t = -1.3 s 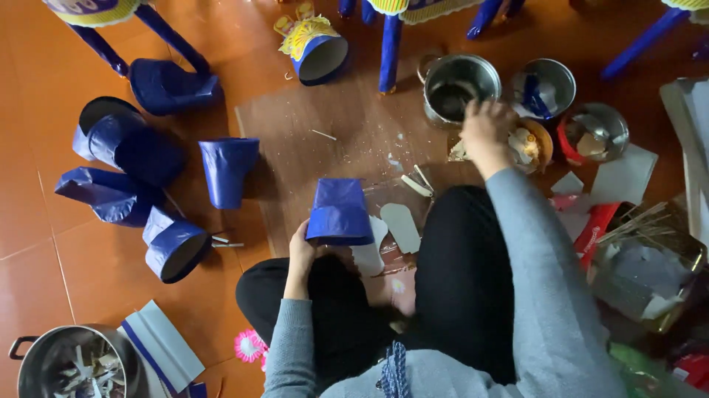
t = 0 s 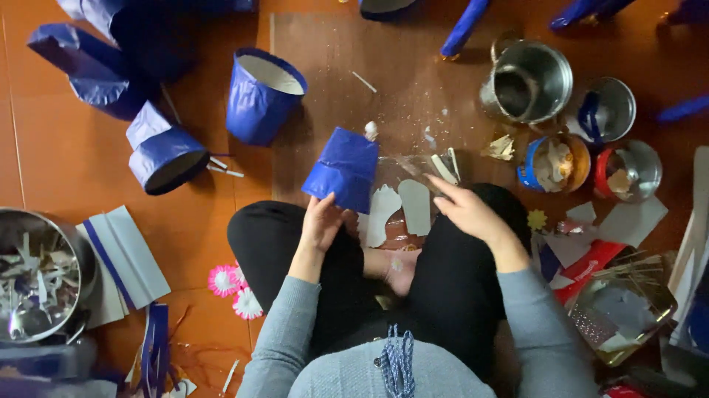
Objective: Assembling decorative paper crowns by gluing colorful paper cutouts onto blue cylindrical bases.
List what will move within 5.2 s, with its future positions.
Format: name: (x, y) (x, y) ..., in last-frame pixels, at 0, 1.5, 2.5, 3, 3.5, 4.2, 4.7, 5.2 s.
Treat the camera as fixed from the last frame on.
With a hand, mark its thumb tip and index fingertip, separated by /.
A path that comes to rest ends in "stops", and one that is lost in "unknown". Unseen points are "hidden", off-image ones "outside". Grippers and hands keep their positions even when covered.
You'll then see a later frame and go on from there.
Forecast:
long thin glue applicator: (401, 161) (400, 180) (536, 86) (539, 97) stops
red and yellow rounded paper cutout: hidden hidden hidden hidden hidden (393, 220) (308, 136) (319, 107)
red and yellow rounded paper cutout: hidden hidden hidden hidden (425, 184) (404, 212) (374, 127) (351, 110)
left hand: (333, 194)/(324, 182) (339, 199)/(331, 185) (341, 199)/(338, 186) (358, 206)/(350, 194) (401, 233)/(400, 223) (402, 247)/(388, 220) (315, 147)/(308, 139) (320, 114)/(314, 114)
right hand: (439, 201)/(428, 175) (441, 204)/(421, 193) (545, 126)/(548, 106) (418, 189)/(437, 178) (418, 198)/(429, 172) (401, 229)/(397, 204) (371, 140)/(374, 139) (351, 119)/(356, 109)

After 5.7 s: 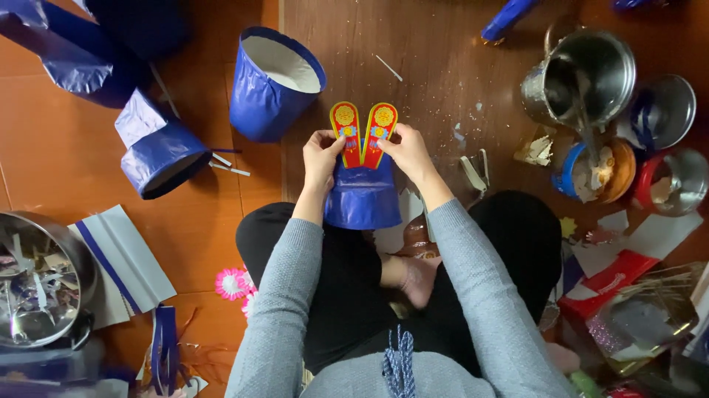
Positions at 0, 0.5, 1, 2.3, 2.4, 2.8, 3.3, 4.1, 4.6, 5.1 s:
long thin glue applicator: (585, 122) (585, 122) (585, 122) (501, 178) (459, 194) (393, 213) (435, 166) (539, 149) (600, 139) (600, 139)
yellow fan cutout with white back: (407, 221) (407, 221) (407, 221) (367, 168) (372, 167) (367, 167) (376, 173) (370, 172) (358, 174) (371, 158)
left hand: (349, 138)/(339, 136) (349, 135)/(338, 130) (332, 147)/(320, 139) (369, 202)/(362, 173) (373, 208)/(366, 170) (359, 198)/(354, 168) (355, 191)/(358, 171) (346, 186)/(357, 175) (352, 187)/(332, 154) (346, 159)/(337, 160)
right hand: (373, 141)/(382, 137) (409, 159)/(412, 156) (440, 200)/(437, 201) (516, 239)/(514, 213) (489, 258)/(484, 230) (444, 257)/(417, 236) (465, 235)/(451, 206) (572, 141)/(578, 130) (377, 183)/(376, 177) (393, 165)/(401, 171)

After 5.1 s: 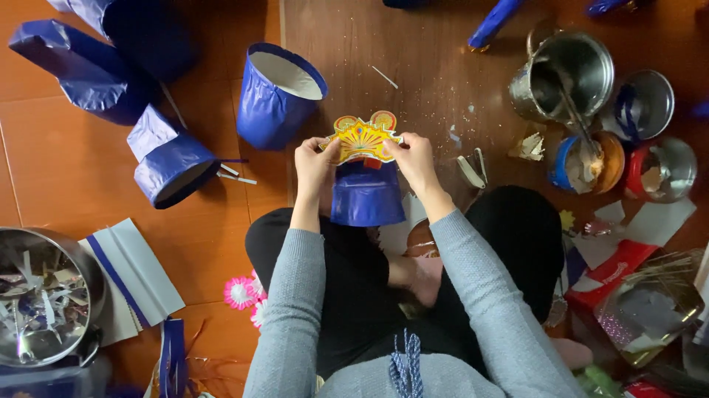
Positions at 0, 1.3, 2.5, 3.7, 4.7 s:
long thin glue applicator: (574, 114) (574, 114) (574, 114) hidden (527, 138)
yellow fan cutout with white back: (362, 143) (358, 155) (368, 151) (362, 182) (362, 182)
yellow fan cutout with white back: (404, 224) (404, 224) (404, 224) (404, 224) (369, 233)
left hand: (338, 142)/(330, 145) (346, 144)/(332, 135) (351, 127)/(341, 111) (377, 203)/(375, 194) (361, 236)/(357, 223)
right hand: (381, 145)/(390, 151) (373, 165)/(365, 148) (375, 146)/(391, 123) (425, 183)/(423, 189) (542, 176)/(544, 162)

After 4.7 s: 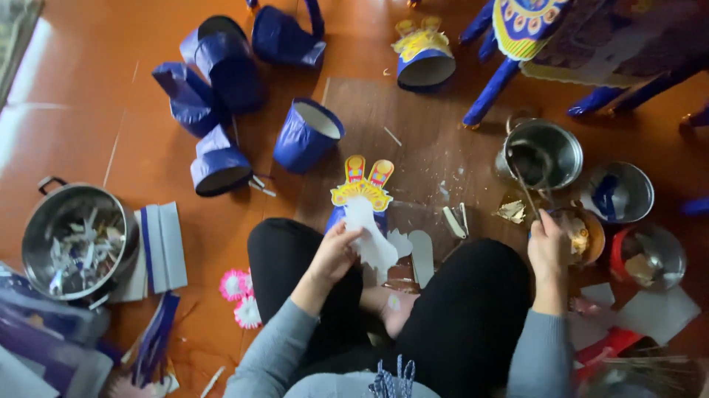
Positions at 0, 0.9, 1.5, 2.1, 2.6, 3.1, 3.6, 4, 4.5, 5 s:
blue paper crown base: (341, 217) (341, 217) (341, 217) (341, 217) (341, 217) (341, 217) (341, 217) (394, 194) (400, 196) (395, 233)
long thin glue applicator: (525, 186) (386, 261) (409, 265) (384, 232) (556, 174) (554, 181) stops
red and yellow rounded paper cutout: (354, 170) (354, 170) (354, 170) (354, 170) (354, 170) (354, 170) (354, 170) (354, 170) (378, 103) (371, 91)
red and yellow rounded paper cutout: (380, 174) (380, 174) (380, 174) (380, 174) (380, 174) (380, 174) (380, 174) (380, 174) (423, 113) (431, 103)
yellow fan cutout with white back: (361, 195) (361, 195) (361, 195) (361, 195) (361, 195) (361, 195) (361, 195) (361, 195) (389, 154) (388, 154)
yellow fan cutout with white back: (370, 234) (356, 203) (346, 204) (366, 225) (365, 230) (356, 223) (377, 214) (378, 218) (378, 209) (384, 216)
left hand: (363, 232)/(362, 222) (340, 212)/(345, 199) (324, 207)/(327, 193) (350, 221)/(348, 198) (347, 227)/(353, 208) (339, 223)/(338, 203) (358, 228)/(369, 227) (355, 210)/(362, 212) (353, 203)/(355, 200) (343, 201)/(354, 196)
right hand: (534, 221)/(539, 211) (425, 289)/(416, 277) (433, 294)/(427, 281) (424, 262)/(415, 252) (575, 205)/(577, 203) (388, 229)/(379, 228) (386, 224)/(398, 234) (395, 228)/(403, 234) (416, 209)/(428, 190) (427, 217)/(428, 193)

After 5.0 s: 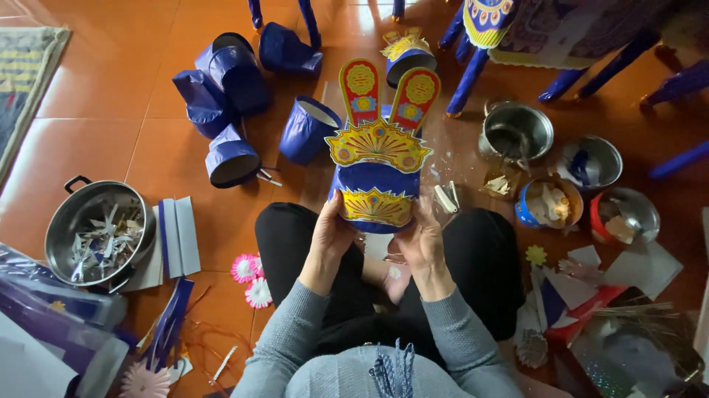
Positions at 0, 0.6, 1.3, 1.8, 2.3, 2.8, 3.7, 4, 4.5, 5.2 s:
blue paper crown base: (377, 180) (397, 195) (390, 230) (406, 169) (427, 91) (446, 114) stops
blue paper crown base: (308, 130) (308, 130) (308, 130) (308, 130) (313, 112) (308, 112) (386, 196) (381, 197) (385, 206) (386, 206)
long thin glue applicator: (521, 151) (521, 151) (521, 151) (521, 151) (521, 151) hidden hidden (527, 133) (407, 174) (421, 162)
red and yellow rounded paper cutout: (360, 92) (365, 138) (323, 214) (356, 146) (405, 64) (404, 67) hidden hidden hidden hidden
red and yellow rounded paper cutout: (413, 98) (399, 130) (340, 186) (377, 127) (428, 58) (424, 58) hidden hidden hidden hidden
yellow fan cutout with white back: (378, 146) (389, 170) (367, 218) (390, 167) (424, 92) stops
yellow fan cutout with white back: (377, 207) (401, 211) (397, 241) (415, 178) (432, 96) (441, 103) stops
left hand: (338, 190)/(347, 186) (364, 214)/(385, 221) (368, 221)/(384, 191) (351, 161)/(343, 129) (320, 126)/(319, 112) (324, 148)/(321, 141) (394, 220)/(391, 212) (376, 213)/(380, 209) (374, 223)/(379, 224) (375, 224)/(379, 224)
right hand: (414, 197)/(415, 178) (393, 199)/(388, 202) (447, 233)/(440, 232) (464, 202)/(455, 198) (433, 99)/(427, 96) (445, 122)/(438, 121) (543, 169)/(540, 181) (526, 191)/(522, 194) (440, 220)/(425, 203) (446, 198)/(450, 207)

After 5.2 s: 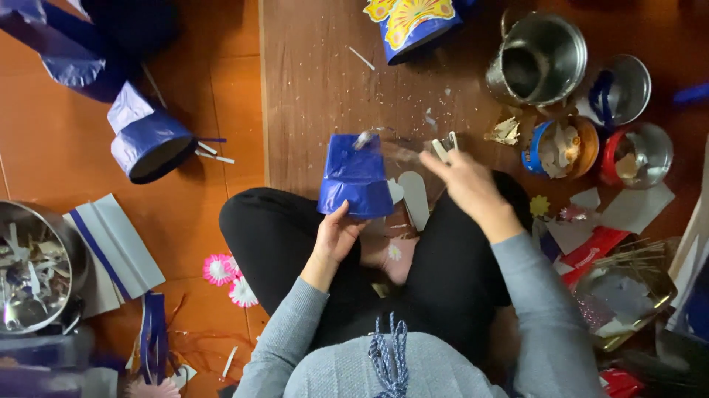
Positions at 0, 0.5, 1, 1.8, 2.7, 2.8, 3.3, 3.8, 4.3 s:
blue paper crown base: (354, 176) (357, 177) (359, 179) (346, 165) (333, 169) stops
long thin glue applicator: (394, 149) (384, 153) (391, 151) (556, 83) (548, 123) stops
red and yellow rounded paper cutout: hidden hidden hidden hidden (390, 221) (389, 220) (384, 235) (374, 244) (375, 242)
left hand: (346, 199)/(350, 197) (344, 202)/(350, 199) (347, 200)/(353, 199) (327, 189)/(337, 181) (380, 239)/(377, 222) (390, 245)/(385, 222) (387, 250)/(375, 224) (376, 245)/(372, 242) (375, 242)/(373, 240)
right hand: (426, 164)/(431, 169) (426, 168)/(418, 163) (436, 179)/(409, 159) (560, 94)/(568, 85) (387, 222)/(399, 219) (387, 235)/(388, 227) (391, 233)/(388, 229) (405, 184)/(415, 168) (404, 195)/(420, 170)

